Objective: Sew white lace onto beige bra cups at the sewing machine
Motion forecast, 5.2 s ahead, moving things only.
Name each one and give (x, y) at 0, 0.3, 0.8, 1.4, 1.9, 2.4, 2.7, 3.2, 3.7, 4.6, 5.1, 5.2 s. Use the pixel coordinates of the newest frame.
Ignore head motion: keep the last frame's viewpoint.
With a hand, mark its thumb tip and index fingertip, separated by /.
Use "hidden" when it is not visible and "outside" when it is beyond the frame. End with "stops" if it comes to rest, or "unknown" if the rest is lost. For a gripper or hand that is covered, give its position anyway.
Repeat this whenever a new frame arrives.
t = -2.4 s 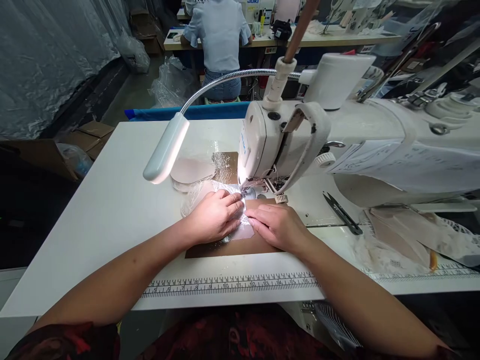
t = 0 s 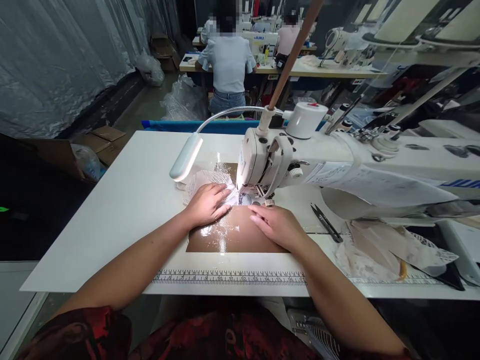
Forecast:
beige bra cup with white lace: (210, 188) (195, 189) (217, 237) (219, 247) (219, 255) (222, 255) (225, 248) (227, 246) (220, 251) (222, 255) stops
black thread snips: (326, 223) (322, 219) (316, 214) (268, 231) (237, 224) (240, 226) (248, 240) (251, 232) (247, 230) (243, 226) stops
left hand: (230, 206)/(233, 192) (215, 199)/(220, 199) (220, 222)/(221, 198) (226, 223)/(227, 223) (229, 230)/(220, 238) (228, 229)/(232, 229) (212, 229)/(212, 233) (196, 231)/(193, 228) (217, 226)/(215, 226) (228, 228)/(233, 224) (225, 223)/(229, 225) (224, 219)/(228, 217)
right hand: (254, 215)/(247, 208) (317, 218)/(309, 212) (323, 221)/(320, 220) (255, 225)/(243, 219) (234, 228)/(229, 224) (231, 232)/(234, 228) (240, 239)/(240, 241) (241, 232)/(248, 234) (236, 234)/(240, 234) (233, 229)/(234, 228) (235, 229)/(241, 231) (236, 228)/(241, 230)

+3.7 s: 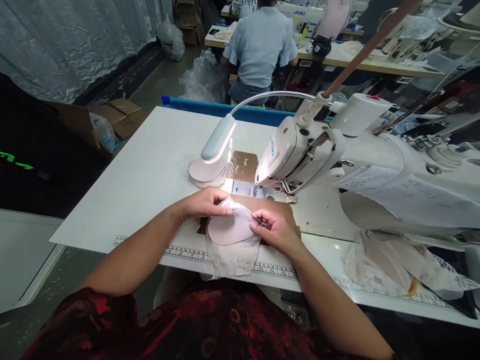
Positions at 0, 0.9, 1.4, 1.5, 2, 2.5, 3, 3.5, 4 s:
beige bra cup with white lace: (233, 237) (234, 241) (236, 241) (236, 241) (243, 229) (243, 223) (237, 223) (233, 214) (232, 212)
black thread snips: (262, 222) (259, 217) (260, 217) (262, 218) (275, 212) (266, 214) (264, 213) stops
left hand: (234, 213)/(230, 213) (243, 217)/(247, 214) (241, 212)/(243, 215) (240, 207)/(243, 206) (248, 201)/(252, 199) (245, 192)/(249, 192) (247, 211)/(255, 197) (245, 205)/(255, 201) (251, 209)/(257, 203)
right hand: (250, 224)/(252, 224) (247, 219)/(247, 217) (249, 219)/(254, 222) (250, 218)/(254, 221) (268, 213)/(265, 217) (264, 216)/(255, 205) (262, 214)/(256, 202) (267, 218)/(256, 206) (262, 215)/(254, 204)

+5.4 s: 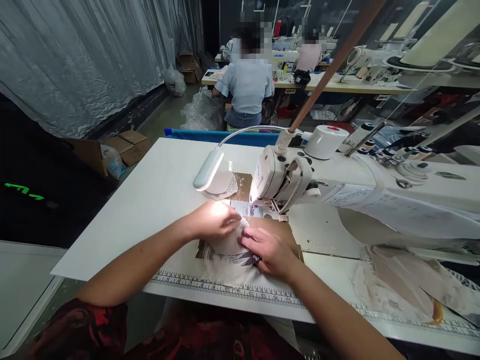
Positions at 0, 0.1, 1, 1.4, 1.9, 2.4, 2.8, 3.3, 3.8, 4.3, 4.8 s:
beige bra cup with white lace: (227, 252) (228, 247) (266, 289) stops
beige bra cup with white lace: (221, 185) (221, 185) (218, 250) (216, 257) (217, 259) (218, 260) (225, 258) (219, 257) (220, 250) (221, 255) (222, 256)
black thread snips: (255, 258) (254, 255) (247, 229) (250, 226) (245, 232) (245, 231) (252, 227) (247, 229) (247, 221) (239, 228) (240, 226)
left hand: (239, 223)/(241, 223) (236, 197)/(240, 197) (226, 224)/(225, 222) (239, 238)/(232, 237) (238, 237)/(237, 240) (238, 237)/(233, 242) (222, 246)/(223, 241) (233, 238)/(233, 232) (236, 229)/(235, 234) (238, 233)/(231, 239) (239, 232)/(239, 237)
right hand: (258, 251)/(238, 240) (255, 255)/(237, 250) (237, 231)/(245, 239) (241, 230)/(237, 227) (244, 235)/(238, 230) (241, 232)/(239, 235) (241, 232)/(244, 238) (237, 233)/(240, 237) (249, 222)/(240, 217) (240, 231)/(236, 228) (239, 232)/(237, 223)

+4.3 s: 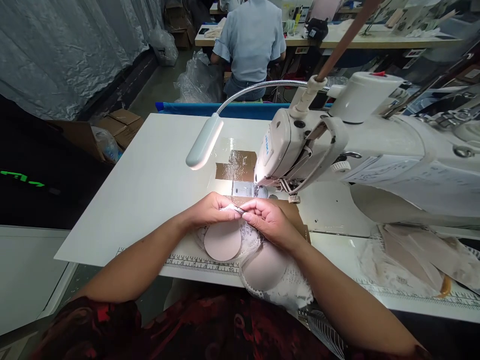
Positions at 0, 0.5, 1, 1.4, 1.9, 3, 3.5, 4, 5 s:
beige bra cup with white lace: (271, 271) (271, 271) (271, 271) (271, 271) (271, 271) (207, 195) (198, 155) stops
beige bra cup with white lace: (223, 239) (225, 240) (226, 239) (226, 242) (224, 239) (157, 190) (160, 164) (153, 167) (153, 167)
black thread snips: (242, 211) (244, 208) (246, 209) (241, 213) (271, 217) (227, 190) (246, 221) hidden hidden
white lace and mesh panel: hidden hidden hidden hidden hidden hidden hidden (451, 261) (217, 269)
left hand: (241, 216)/(234, 222) (243, 214)/(242, 220) (239, 215)/(240, 214) (240, 218)/(240, 219) (235, 215)/(236, 213) (148, 185)/(150, 184) (172, 179)/(165, 172) (202, 209)/(211, 190) (204, 258)/(211, 227)
right hand: (244, 214)/(239, 210) (242, 215)/(240, 205) (251, 212)/(246, 209) (243, 216)/(240, 215) (256, 225)/(261, 218) (217, 202)/(204, 190) (255, 232)/(245, 231) (414, 268)/(415, 263) (283, 304)/(261, 282)

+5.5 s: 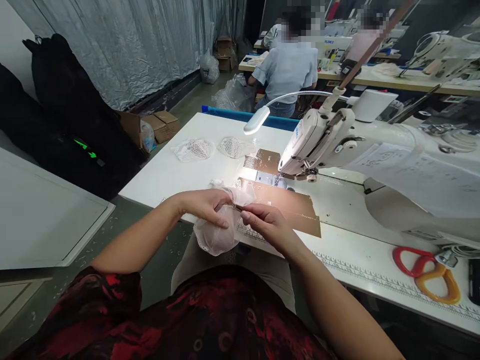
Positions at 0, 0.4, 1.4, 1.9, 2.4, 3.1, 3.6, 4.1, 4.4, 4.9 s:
black thread snips: (241, 208) (242, 208) (309, 222) (321, 230) (321, 230) (314, 228) (313, 224) (322, 230) stops
white lace and mesh panel: (217, 226) (208, 227) (206, 190) (202, 192) (200, 194) (208, 183) (194, 173) (254, 227) (260, 223) (260, 224)
white lace and mesh panel: (239, 194) (242, 190) (184, 220) (182, 218) (181, 218) (184, 203) (187, 182) stops
white lace and beige mesh piece: hidden hidden (448, 264) (456, 269) (451, 268) (371, 248) stops
left hand: (231, 227)/(236, 220) (220, 221)/(244, 203) (208, 179)/(209, 175) unknown
right hand: (242, 213)/(239, 220) (245, 208)/(236, 208) (321, 235)/(313, 227) (419, 272)/(477, 278) outside (315, 229)/(310, 217) (307, 222)/(305, 213) (259, 213)/(253, 209) (268, 206)/(261, 201) (268, 208)/(262, 206)

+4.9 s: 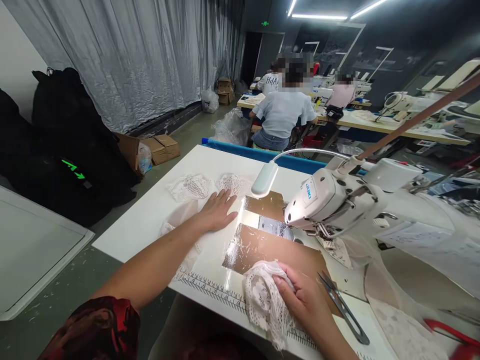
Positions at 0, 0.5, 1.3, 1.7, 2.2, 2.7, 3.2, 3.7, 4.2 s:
beige bra cup with white lace: (230, 184) (230, 184) (238, 209) (239, 217) (240, 201) (229, 185) stops
white lace and mesh panel: (268, 298) (269, 299) (268, 302) (269, 302) (270, 295) (278, 282) (267, 269) (257, 278) (253, 281)
left hand: (237, 212)/(235, 196) (234, 212)/(232, 196) (215, 207)/(220, 212) (219, 207)/(215, 211) (230, 213)/(235, 207) (246, 220)/(248, 200) (249, 249)/(249, 246) (240, 267)/(240, 260) (235, 268)/(235, 260)
right hand: (277, 276)/(268, 267) (276, 275)/(269, 272) (277, 275)/(269, 274) (275, 277)/(267, 272) (279, 271)/(277, 271) (291, 274)/(291, 246) (288, 302)/(279, 267) (279, 304)/(282, 312) (271, 319)/(275, 319)

